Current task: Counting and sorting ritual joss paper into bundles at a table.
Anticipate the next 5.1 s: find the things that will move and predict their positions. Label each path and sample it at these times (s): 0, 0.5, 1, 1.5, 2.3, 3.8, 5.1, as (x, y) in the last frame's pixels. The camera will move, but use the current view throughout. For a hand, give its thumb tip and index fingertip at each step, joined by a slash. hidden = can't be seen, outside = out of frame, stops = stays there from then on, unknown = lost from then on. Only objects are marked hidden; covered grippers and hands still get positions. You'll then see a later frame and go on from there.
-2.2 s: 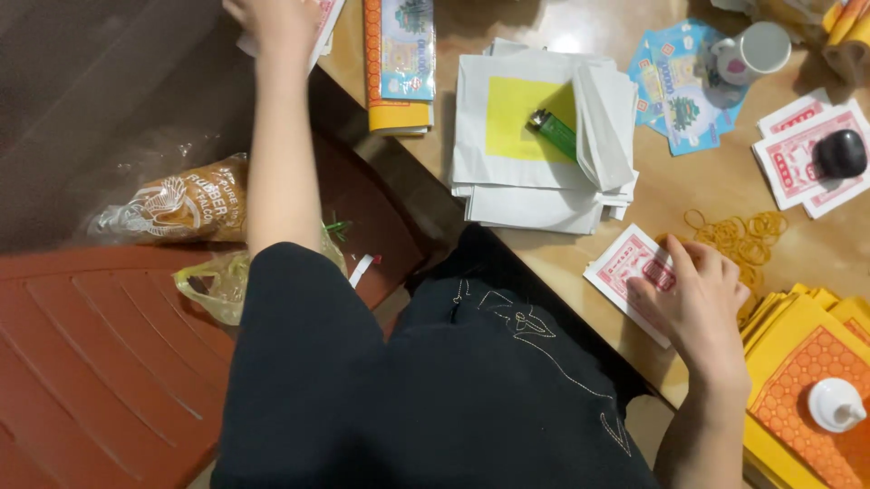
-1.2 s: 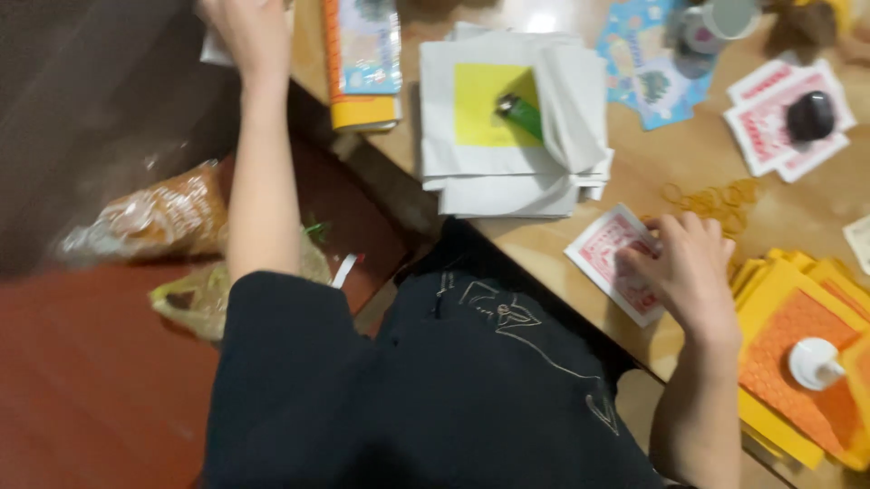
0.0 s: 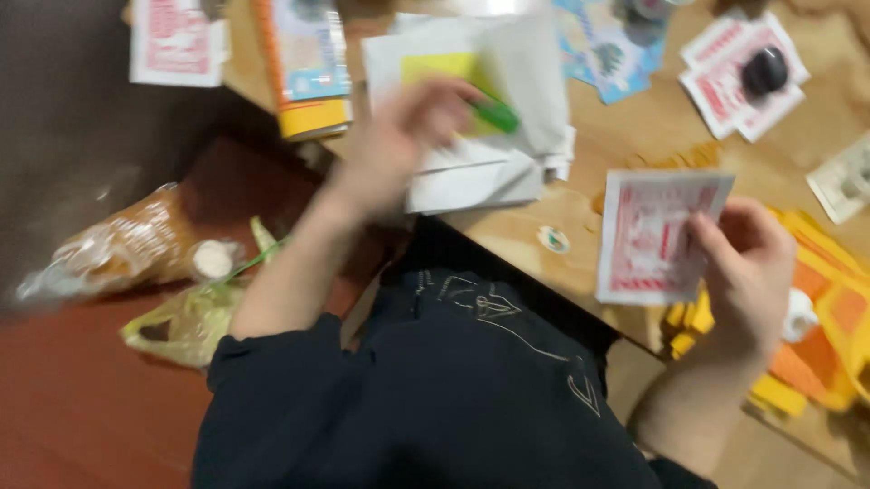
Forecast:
green lighter: (495, 113) (495, 113) (495, 113) (495, 113) (494, 112) (617, 104) hidden
thick stack of red-printed joss notes: (658, 236) (722, 222) (472, 187) (450, 235) (473, 214) (644, 221) (672, 256)
folded yellow joss paper bundle with blue notes: (307, 57) (307, 57) (307, 57) (307, 57) (324, 75) (473, 91) (456, 94)
left hand: (453, 110)/(466, 87) (677, 203)/(682, 153) (485, 179)/(515, 165) (449, 209)/(440, 191) (322, 51)/(279, 31) (465, 110)/(442, 34) (668, 276)/(678, 252)
right hand: (690, 229)/(691, 220) (732, 220)/(740, 206) (650, 183)/(615, 160) (474, 131)/(463, 118) (482, 194)/(491, 176) (604, 139)/(632, 132) (732, 242)/(743, 240)

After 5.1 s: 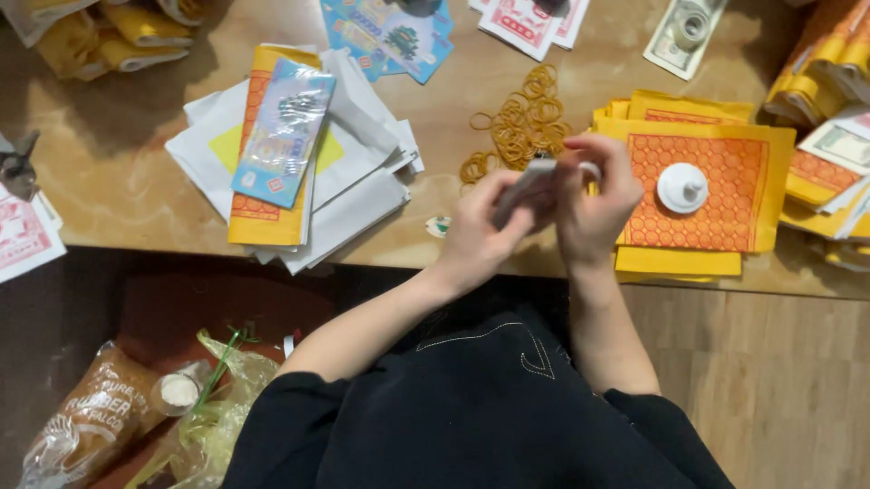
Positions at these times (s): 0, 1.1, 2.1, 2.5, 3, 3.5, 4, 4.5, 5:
green lighter: hidden (536, 175) (614, 158) (515, 202) (466, 205) (498, 219) (473, 220) (482, 209) (476, 263)
thick stack of red-printed joss notes: (527, 194) (443, 169) (446, 174) (467, 186) (481, 178) (472, 181) (490, 179) (483, 190) (485, 208)
left hand: (533, 214)/(532, 187) (417, 156)/(430, 134) (399, 136)/(469, 111) (439, 148)/(500, 130) (447, 137)/(510, 120) (427, 144)/(512, 121) (456, 138)/(526, 152) (440, 155)/(508, 130) (446, 163)/(515, 146)
right hand: (564, 158)/(578, 147) (517, 183)/(549, 162) (613, 166)/(643, 138) (542, 207)/(558, 185) (499, 212)/(488, 190) (518, 226)/(506, 197) (508, 222)/(488, 200) (488, 224)/(485, 209) (506, 263)/(485, 233)

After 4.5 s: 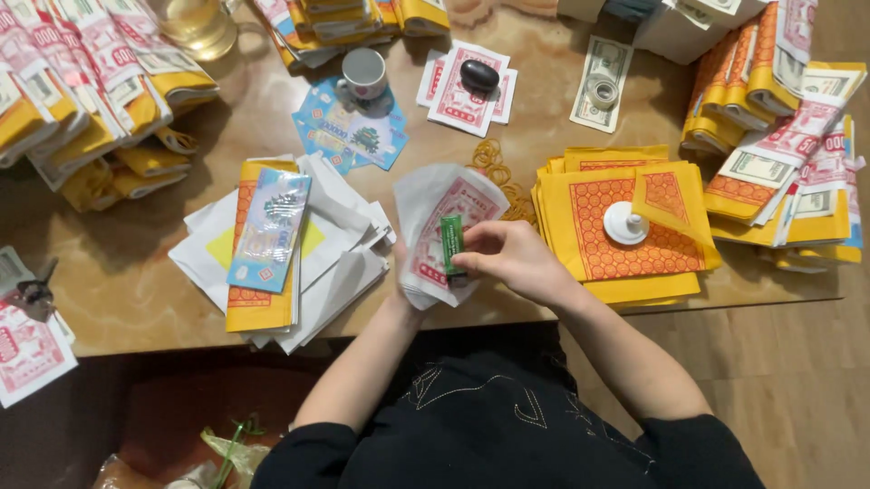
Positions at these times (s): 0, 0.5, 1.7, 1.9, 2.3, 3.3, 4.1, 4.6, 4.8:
green lighter: (453, 249) (449, 295) (449, 263) (429, 248) (441, 221) hidden (452, 202) (530, 121) (529, 129)
thick stack of red-printed joss notes: (449, 231) (453, 248) (467, 215) (447, 228) (434, 230) (433, 209) (452, 178) (422, 209) (458, 232)
left hand: (406, 206)/(463, 180) (414, 212)/(472, 192) (417, 182)/(483, 175) (402, 191)/(469, 174) (388, 192)/(458, 167) (391, 184)/(399, 130) (436, 220)/(442, 194) (404, 227)/(409, 212) (437, 249)/(439, 236)
right hand: (459, 261)/(456, 249) (476, 291)/(452, 266) (487, 259)/(450, 238) (469, 246)/(438, 227) (459, 238)/(444, 212) (457, 236)/(454, 219) (448, 214)/(462, 188) (535, 131)/(536, 105) (539, 132)/(534, 112)

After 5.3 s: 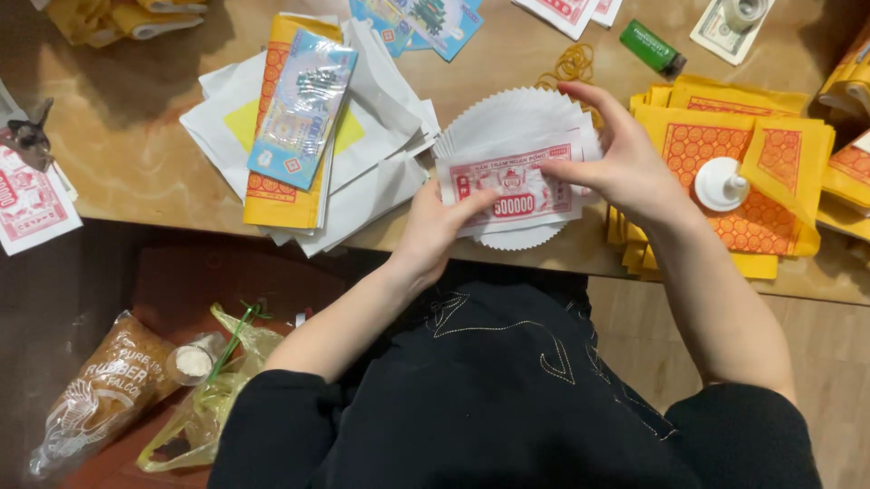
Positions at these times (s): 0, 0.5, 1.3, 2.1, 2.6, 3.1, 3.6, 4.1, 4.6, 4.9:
thick stack of red-printed joss notes: (517, 177) (514, 176) (514, 179) (508, 181) (511, 184) (508, 202) stops
thin stack of red-printed joss notes: hidden hidden hidden hidden hidden (552, 125) (528, 32) (529, 31) (527, 36) (520, 44)
left hand: (491, 195)/(489, 172) (514, 222)/(525, 198) (516, 222)/(526, 196) (508, 213)/(521, 156) (502, 194)/(519, 141) (517, 137)/(506, 104) (499, 38)/(490, 19) (485, 38)/(482, 26) (475, 30)/(466, 21) (470, 36)/(457, 16)
right hand: (544, 172)/(557, 88) (557, 161)/(572, 95) (566, 146)/(562, 128) (547, 142)/(538, 117) (559, 178)/(546, 132) (570, 137)/(585, 97) (552, 31)/(546, 18) (581, 25)/(572, 13) (573, 29)/(592, 3) (570, 25)/(573, 20)

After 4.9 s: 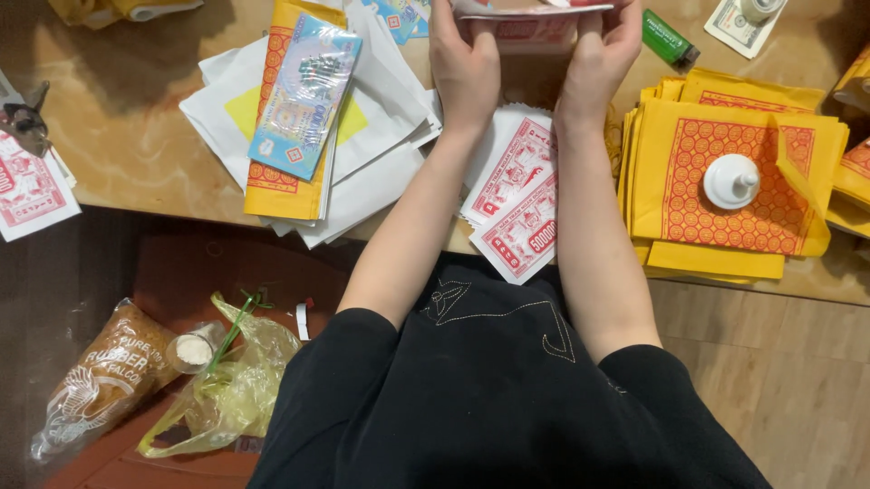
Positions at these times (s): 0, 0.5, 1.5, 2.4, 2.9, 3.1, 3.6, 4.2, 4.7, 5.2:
thick stack of red-printed joss notes: (515, 194) (515, 194) (515, 194) (515, 194) (515, 194) (515, 194) (515, 194) (515, 194) (536, 175) (538, 165)
thin stack of red-printed joss notes: (533, 23) (527, 22) (534, 23) (535, 41) (529, 30) (522, 29) (531, 39) (464, 272) (473, 256) (474, 266)
left hand: (479, 14)/outside (484, 3)/(478, 0) (507, 16)/outside (516, 8)/(507, 7) (481, 4)/(477, 9) (471, 10)/outside (462, 2)/(472, 4) (505, 224)/(505, 209) (506, 199)/(511, 183) (512, 210)/(515, 190)
right hand: (586, 4)/outside (567, 11)/outside (544, 17)/(553, 8) outside (576, 4)/outside (561, 18)/(576, 7) outside (691, 4)/outside (504, 283)/(513, 226) (522, 237)/(524, 193)

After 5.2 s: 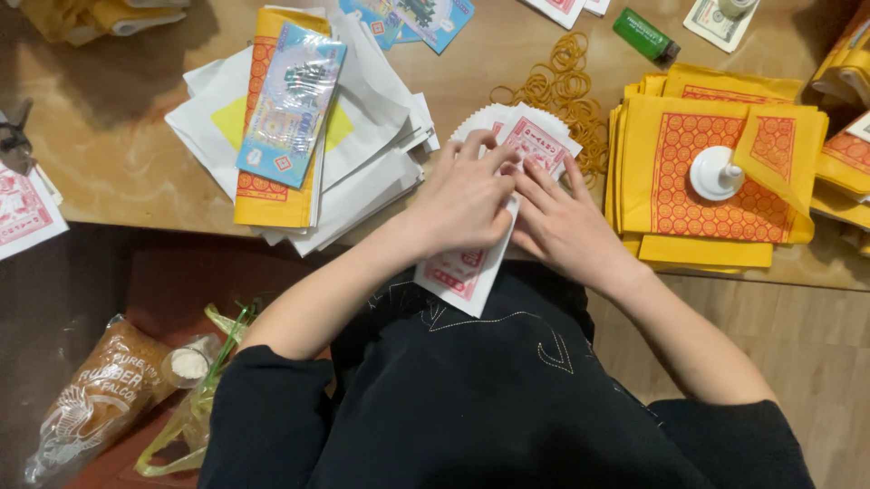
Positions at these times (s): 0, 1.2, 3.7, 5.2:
green lighter: (646, 37) (532, 181) (521, 199) (521, 199)
thick stack of red-printed joss notes: (523, 160) (514, 163) (514, 163) (487, 154)
thin stack of red-printed joss notes: (465, 264) (495, 228) hidden outside
left hand: (500, 206)/(503, 186) (498, 180)/(492, 161) unknown
right hand: (512, 233)/(512, 189) (534, 189)/(524, 141) (593, 5)/(615, 3) (513, 160)/(506, 148)

